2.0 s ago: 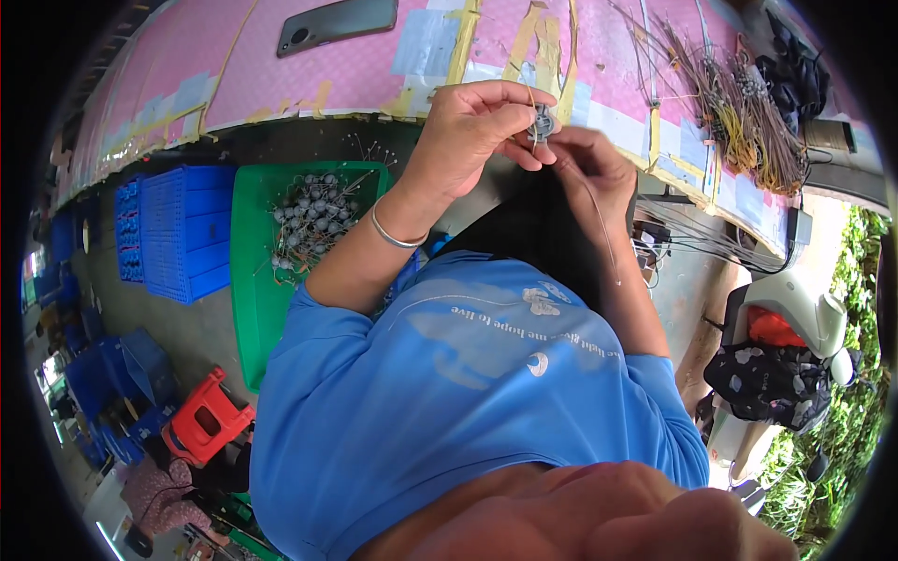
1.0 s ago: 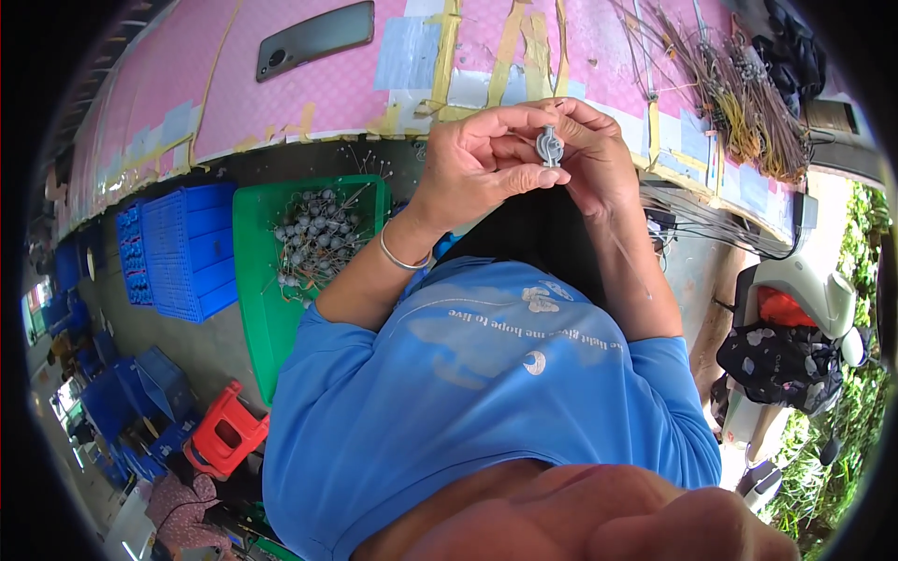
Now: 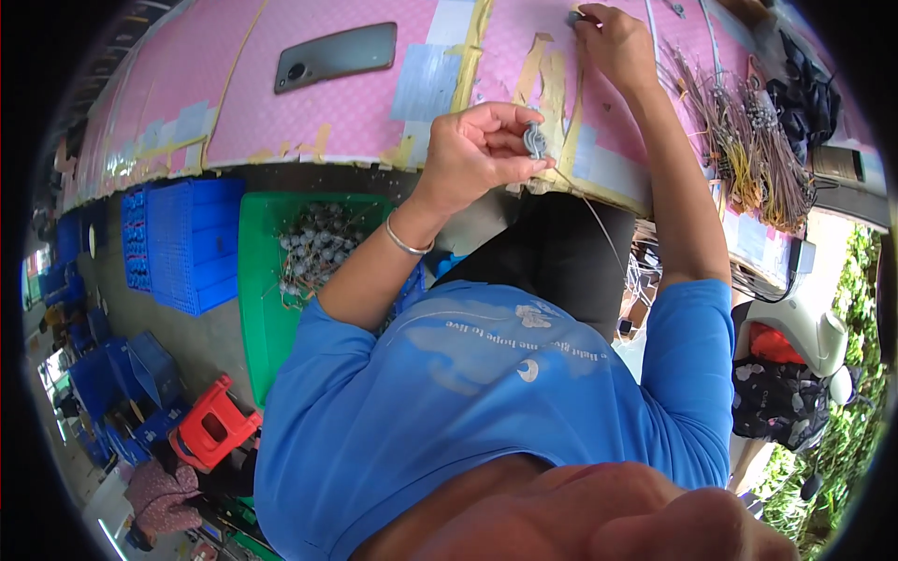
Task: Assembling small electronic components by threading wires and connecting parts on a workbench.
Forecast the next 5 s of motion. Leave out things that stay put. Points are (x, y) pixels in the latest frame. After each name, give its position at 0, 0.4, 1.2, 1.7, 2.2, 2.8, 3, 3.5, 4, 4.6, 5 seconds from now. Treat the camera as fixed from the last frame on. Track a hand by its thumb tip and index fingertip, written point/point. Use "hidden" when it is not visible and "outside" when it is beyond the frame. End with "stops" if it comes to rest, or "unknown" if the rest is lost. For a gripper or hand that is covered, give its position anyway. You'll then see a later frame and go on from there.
gray plastic housing base: (535, 142) (526, 169) (558, 188) (552, 172) (528, 204) (487, 216) (460, 214) hidden hidden hidden hidden
thin wire lead: (589, 206) (571, 213) hidden hidden (522, 270) (494, 257) (480, 262) hidden hidden hidden hidden
gray round plastic cap: (574, 18) (549, 163) (565, 185) (557, 168) (535, 204) (492, 215) (465, 212) hidden hidden hidden hidden
thin wire lead: hidden hidden hidden hidden hidden hidden hidden hidden (667, 108) (617, 128) (562, 166)
left hand: (535, 166)/(536, 124) (530, 190)/(529, 147) (546, 202)/(570, 165) (555, 196)/(557, 147) (519, 226)/(516, 199) (478, 228)/(477, 202) (452, 231)/(449, 208) (361, 150)/(351, 118) outside (510, 143)/(514, 119) (512, 154)/(524, 126)
right hand: (582, 26)/(584, 26) (562, 178)/(557, 148) (576, 188)/(568, 162) (570, 170)/(561, 148) (548, 216)/(546, 186) (541, 189)/(520, 186) (498, 205)/(482, 184) (657, 148)/(662, 139) (682, 152)/(679, 153) (586, 167)/(591, 167) (546, 194)/(552, 190)

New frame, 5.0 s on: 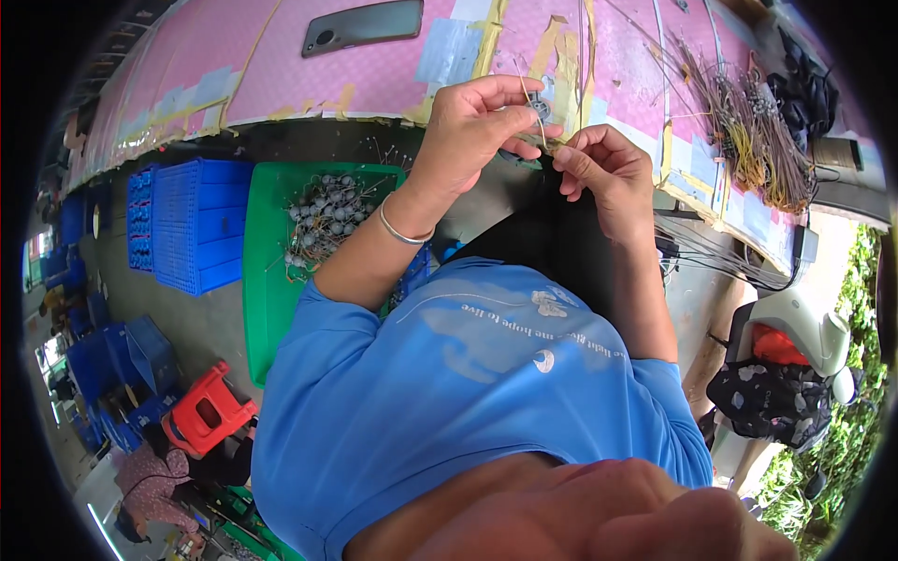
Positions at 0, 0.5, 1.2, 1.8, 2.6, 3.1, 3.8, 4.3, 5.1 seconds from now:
gray plastic housing base: (537, 108) (566, 167) (582, 139) (566, 115) (546, 98) (552, 131) (583, 144) (567, 130) (521, 157)
thin wire lead: (578, 126) (567, 234) (605, 209) (564, 191) (602, 164) (580, 191) (583, 188) (607, 140) (522, 215)
gray round plastic cap: hidden hidden hidden hidden (573, 35) (565, 131) (588, 144) (573, 129) (527, 157)
left hand: (532, 111)/(543, 89) (559, 155)/(577, 146) (581, 163)/(590, 117) (566, 131)/(573, 102) (549, 118)/(546, 80) (550, 150)/(555, 109) (572, 164)/(595, 124) (557, 143)/(559, 118) (512, 171)/(507, 145)
right hand: (562, 154)/(569, 151) (582, 121)/(558, 119) (581, 107)/(567, 103) outside (582, 46)/(576, 32) (574, 145)/(575, 124) (606, 138)/(580, 119) (591, 137)/(580, 113) (565, 148)/(545, 135)

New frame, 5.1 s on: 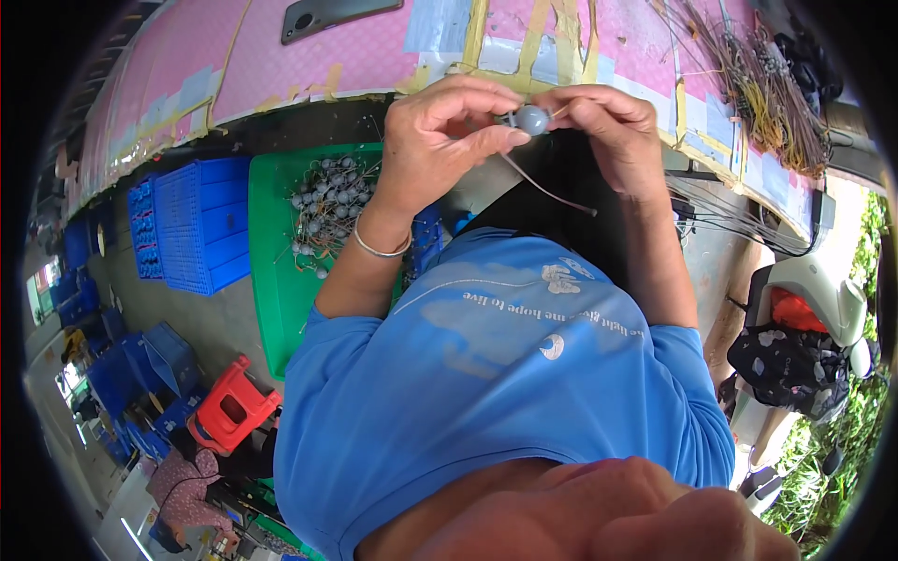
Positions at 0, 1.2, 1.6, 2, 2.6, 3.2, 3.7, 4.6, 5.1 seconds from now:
gray plastic housing base: hidden hidden outside (569, 99) (546, 71) (587, 137) (596, 115) (571, 61) (555, 48)
thin wire lead: hidden hidden hidden (691, 68) (582, 87) (618, 186) (607, 157) (639, 97) (621, 75)
left hand: (518, 136)/(510, 109) outside outside (576, 108)/(581, 81) (542, 69)/(550, 52) (581, 120)/(598, 109) (588, 120)/(601, 99) (573, 83)/(575, 49) (566, 67)/(560, 30)
right hand: (573, 108)/(550, 96) (717, 118)/(720, 115) (722, 125)/(725, 115) (647, 66)/(655, 50) (582, 97)/(590, 77) (590, 97)/(568, 92) (600, 86)/(590, 80) outside outside

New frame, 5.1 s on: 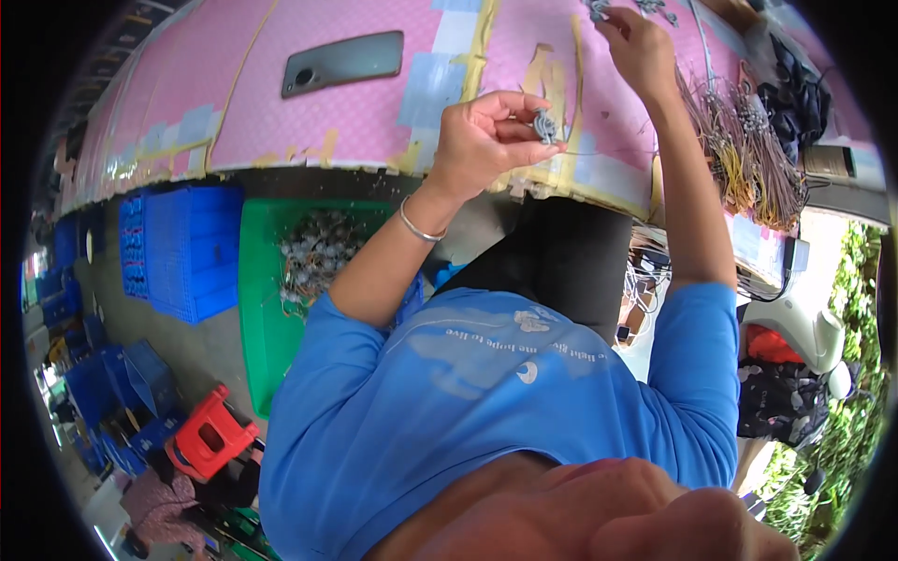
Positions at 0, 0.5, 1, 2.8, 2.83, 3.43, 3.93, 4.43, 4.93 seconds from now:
gray plastic housing base: (544, 128) (552, 175) (548, 173) (511, 215) (505, 215) hidden hidden hidden hidden
thin wire lead: (603, 157) hidden hidden (537, 206) (532, 206) hidden hidden hidden hidden
gray round plastic cap: (598, 15) (564, 173) (559, 173) (516, 216) (510, 216) hidden hidden hidden hidden
gray plastic housing base: hidden hidden hidden hidden hidden hidden hidden (532, 35) (536, 140)
thin wire lead: hidden hidden hidden hidden hidden hidden (706, 124) (687, 122) (570, 146)
left hand: (552, 148)/(550, 109) (550, 197)/(554, 151) (545, 189)/(554, 158) (499, 224)/(506, 204) (492, 223)/(499, 203) (350, 213)/(347, 180) outside (539, 47)/(542, 28) (537, 156)/(545, 121)
right hand: (608, 28)/(610, 22) (575, 190)/(572, 163) (566, 190)/(567, 167) (549, 203)/(535, 189) (548, 198)/(533, 185) (691, 166)/(698, 154) (733, 152)/(723, 140) (705, 158)/(696, 142) (574, 165)/(570, 158)

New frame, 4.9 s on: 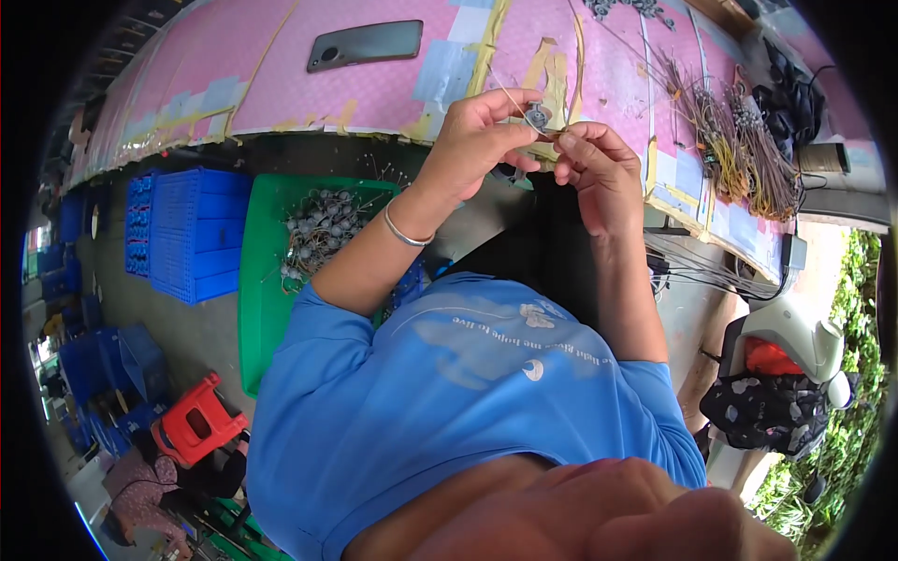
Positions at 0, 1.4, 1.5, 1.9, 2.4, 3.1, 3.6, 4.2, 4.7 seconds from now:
gray plastic housing base: (535, 118) (575, 164) (574, 159) (549, 117) (554, 130) (548, 136) (548, 150) (562, 143) (576, 136)
thin wire lead: (565, 123) (615, 234) (593, 223) (556, 202) (583, 167) (563, 95) hidden hidden (588, 98)
gray round plastic cap: hidden hidden hidden hidden hidden (563, 124) (560, 148) (568, 142) (578, 131)
left hand: (535, 131)/(543, 103) (571, 186)/(582, 149) (571, 180)/(580, 138) (549, 134)/(554, 104) (554, 148)/(560, 118) (551, 155)/(551, 118) (552, 168)/(555, 132) (554, 157)/(573, 122) (582, 169)/(585, 115)
right hand: (570, 141)/(566, 135) (581, 142)/(565, 138) (577, 136)/(561, 133) (629, 23)/(628, 27) (662, 23)/(666, 24) (571, 140)/(570, 119) (566, 162)/(564, 143) (580, 148)/(573, 132) (594, 132)/(575, 117)

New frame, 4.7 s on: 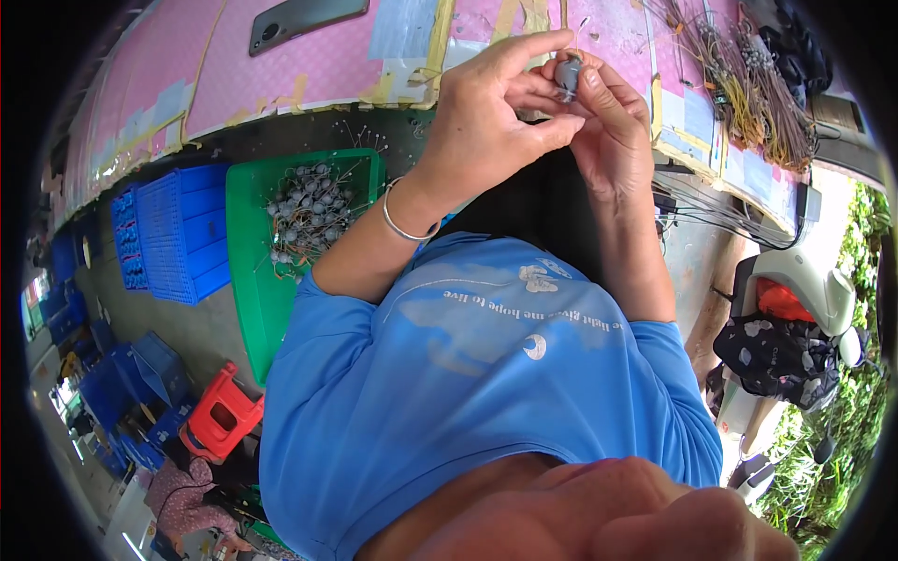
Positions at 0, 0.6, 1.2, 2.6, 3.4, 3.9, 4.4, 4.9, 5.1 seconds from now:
gray plastic housing base: (565, 79) (535, 126) (492, 142) hidden hidden hidden hidden hidden hidden
thin wire lead: (577, 34) (548, 176) (502, 233) hidden hidden hidden hidden hidden hidden
gray round plastic cap: (568, 73) (543, 126) (499, 142) hidden hidden hidden hidden hidden hidden
gray plastic housing base: hidden hidden hidden outside (515, 53) (534, 80) (557, 132) (551, 128) (568, 115)
thin wire lead: hidden hidden hidden (654, 34) (705, 67) (607, 109) (567, 184) (588, 193) (627, 191)
left hand: (577, 117)/(575, 53) (524, 142)/(530, 107) (477, 160)/(473, 135) outside (507, 57)/(515, 37) (525, 84)/(539, 60) (544, 115)/(564, 108) (541, 118)/(557, 104) (567, 142)/(575, 93)
right hand: (588, 73)/(563, 55) (563, 139)/(558, 105) (534, 128)/(515, 108) (692, 55)/(682, 50) (637, 86)/(631, 80) (570, 132)/(565, 131) (573, 99)/(556, 82) (578, 86)/(565, 88) (572, 84)/(563, 86)

